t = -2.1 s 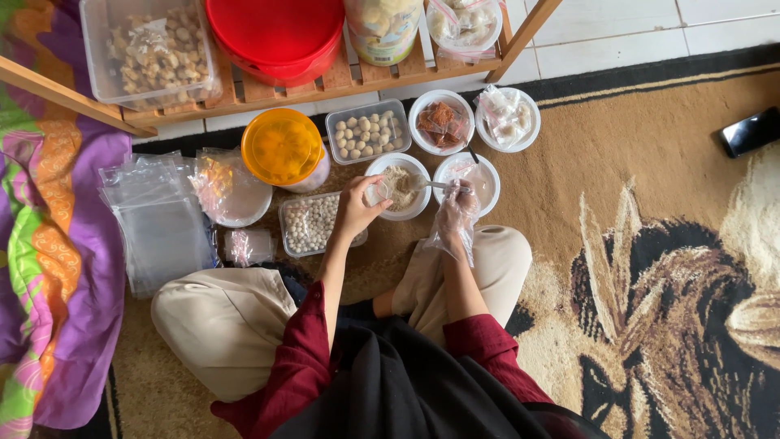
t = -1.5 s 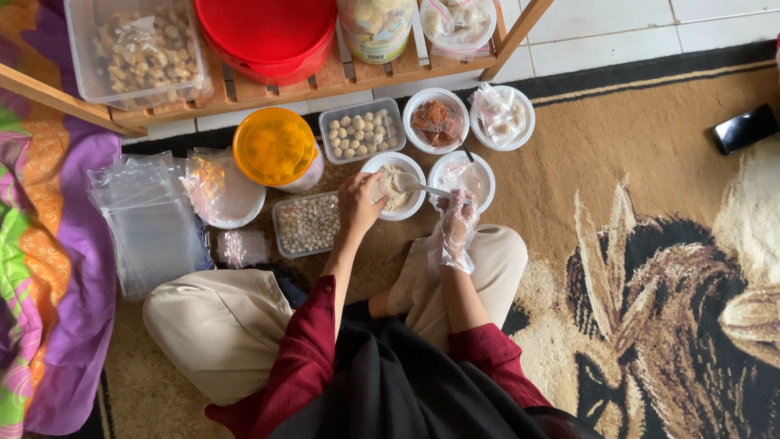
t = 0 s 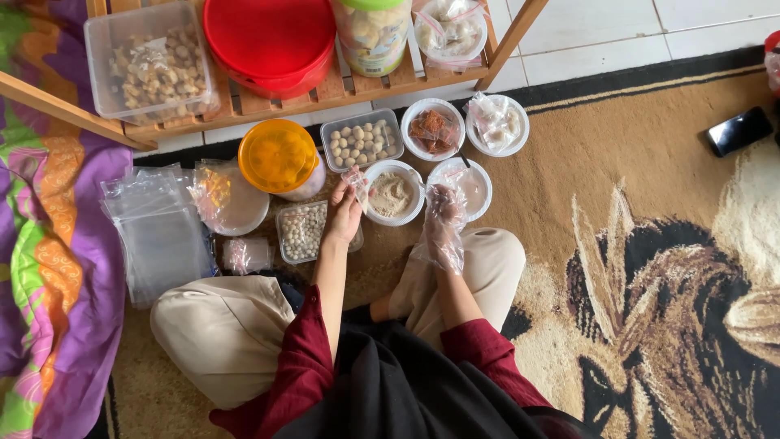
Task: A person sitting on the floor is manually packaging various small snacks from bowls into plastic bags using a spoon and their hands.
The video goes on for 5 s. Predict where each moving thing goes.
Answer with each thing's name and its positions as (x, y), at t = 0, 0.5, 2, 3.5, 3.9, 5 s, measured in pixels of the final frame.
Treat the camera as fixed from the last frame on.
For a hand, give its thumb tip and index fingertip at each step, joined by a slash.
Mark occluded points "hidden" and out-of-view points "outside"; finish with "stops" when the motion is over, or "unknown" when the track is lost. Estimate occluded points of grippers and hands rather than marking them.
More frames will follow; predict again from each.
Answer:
metal spoon: (430, 188) (421, 187) (428, 186) hidden (417, 206) (417, 206)
small sachet of beige powder: (356, 185) (370, 192) (369, 188) (353, 208) (323, 222) (334, 240)
left hand: (354, 184)/(356, 166) (389, 197)/(376, 175) (386, 189)/(369, 168) (342, 204)/(345, 193) (322, 219)/(319, 214) (325, 240)/(324, 231)
right hand: (456, 199)/(453, 194) (441, 183)/(433, 185) (447, 194)/(441, 194) (366, 192)/(370, 200) (328, 214)/(330, 223) (346, 226)/(340, 223)

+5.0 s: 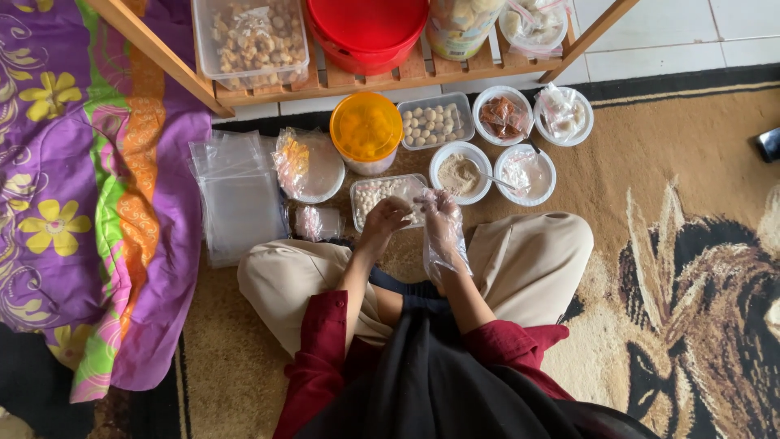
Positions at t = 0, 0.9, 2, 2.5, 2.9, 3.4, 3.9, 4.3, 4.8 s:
right hand: (428, 196)/(422, 194) (423, 216)/(419, 215) (419, 212)/(418, 214) (412, 213)/(414, 216) (414, 213)/(417, 215) (410, 212)/(412, 216) (423, 197)/(427, 204) (420, 209)/(423, 209) (413, 202)/(424, 207)

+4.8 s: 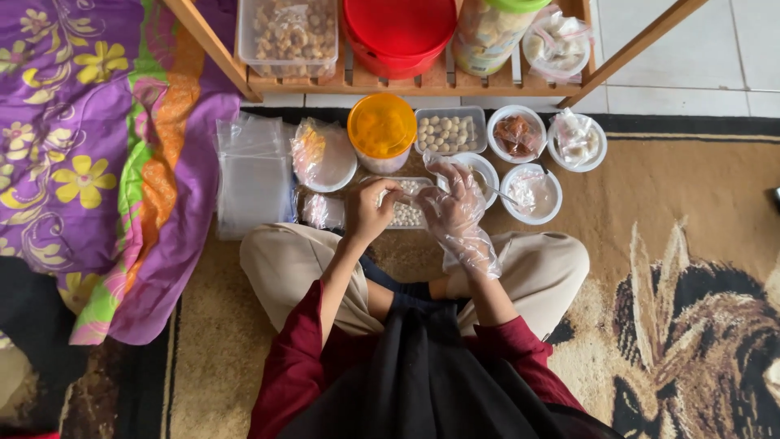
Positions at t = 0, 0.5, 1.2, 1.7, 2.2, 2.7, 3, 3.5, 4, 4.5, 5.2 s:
small sachet of beige powder: (412, 195) (379, 187) stops
small sachet of red powder: hidden hidden hidden hidden (532, 130) (461, 188) (441, 203) (432, 203) (429, 206) (430, 211) (442, 231)
left hand: (402, 191)/(400, 194) (372, 185)/(370, 184) (369, 204)/(364, 203) (362, 197)/(350, 194) (394, 200)/(388, 191) (463, 202)/(464, 183) (439, 211)/(438, 200) (434, 204)/(436, 204) (416, 200)/(417, 203) (432, 206)/(433, 204) (439, 226)/(429, 230)
right hand: (416, 195)/(425, 201) (446, 204)/(447, 196) (497, 170)/(496, 161) (512, 136)/(529, 118) (524, 126)/(527, 118) (458, 195)/(467, 133) (449, 204)/(469, 150) (441, 206)/(451, 161) (451, 196)/(466, 160) (439, 206)/(438, 205) (440, 224)/(459, 230)

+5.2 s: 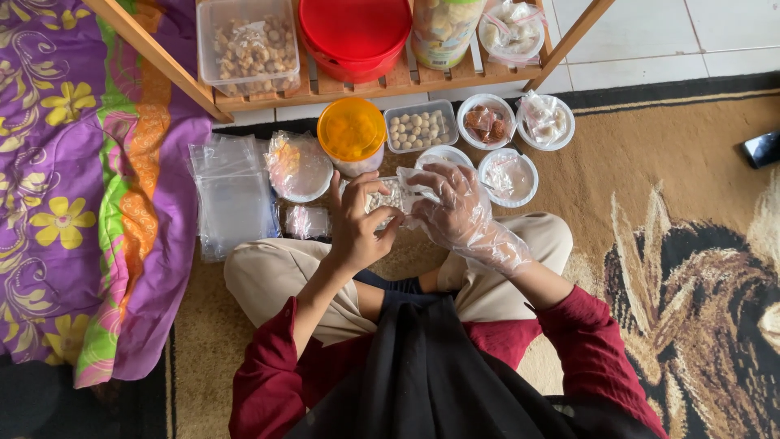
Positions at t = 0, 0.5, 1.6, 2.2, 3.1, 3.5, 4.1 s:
small sachet of red powder: (403, 217) (407, 222) (381, 212) (369, 190) (381, 196) stops
clear plastic spoon: hidden hidden hidden hidden (380, 155) (334, 119) (334, 131)
left hand: (404, 214)/(394, 219) (404, 217)/(395, 224) (369, 202)/(364, 208) (355, 190)/(354, 188) (353, 202)/(337, 192) (285, 183)/(276, 171) (281, 175)/(274, 168)
right hand: (404, 212)/(423, 215) (421, 210)/(441, 216) (399, 183)/(398, 179) (360, 226)/(369, 211) (389, 157)/(381, 162) (333, 142)/(333, 145) (377, 144)/(358, 138)

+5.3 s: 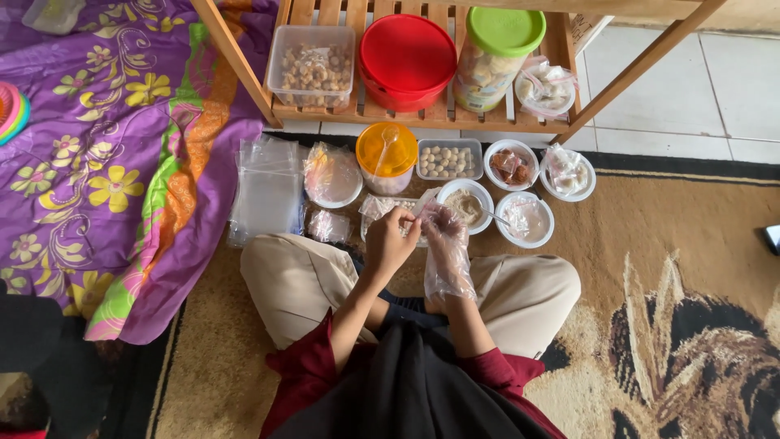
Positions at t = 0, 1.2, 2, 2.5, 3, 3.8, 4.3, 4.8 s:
clear plastic snack bag: (423, 213) (413, 122) (322, 100) (309, 108) (327, 131) (284, 150) (296, 150) (303, 148)
clear rectangular container lid: (312, 60) (312, 60) (312, 60) (312, 60) (312, 60) (306, 56) (334, 9) (383, 38)
left hand: (417, 224)/(413, 220) (406, 140)/(413, 113) (341, 115)/(327, 72) (322, 107)/(339, 98) (342, 105)/(352, 109) (272, 117)/(297, 136) (292, 118)/(311, 121) (296, 115)/(312, 115)
right hand: (418, 213)/(420, 207) (412, 137)/(417, 117) (319, 100)/(320, 73) (309, 112)/(312, 104) (335, 117)/(335, 120) (331, 88)/(330, 91) (365, 71)/(365, 78) (375, 118)/(370, 108)

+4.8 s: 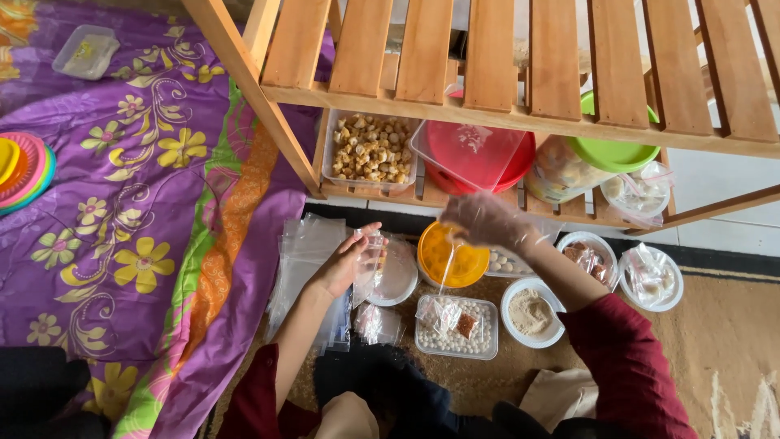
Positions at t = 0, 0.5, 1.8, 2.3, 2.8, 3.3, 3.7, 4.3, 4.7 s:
clear plastic spoon: (450, 256) (426, 211) (370, 170) (389, 237) (385, 290) (368, 295) (374, 162) (361, 153) (354, 156)
clear plastic snack bag: (369, 268) (369, 259) (355, 255) (376, 275) (378, 293) (378, 290) (360, 281) (362, 271) (361, 270)
left hand: (366, 235)/(378, 223) (373, 236)/(373, 215) (337, 220)/(365, 212) (358, 242)/(405, 238) (387, 264)/(419, 249) (376, 260)/(407, 246) (347, 258)/(378, 242) (350, 247)/(378, 235) (349, 243)/(378, 231)
right hand: (453, 233)/(446, 219) (426, 214)/(419, 211) (386, 158)/(386, 153) (424, 211)/(408, 200) (413, 248)/(397, 241) (394, 253)/(379, 251) (386, 146)/(385, 144) (373, 157)/(373, 151) (365, 151)/(367, 147)

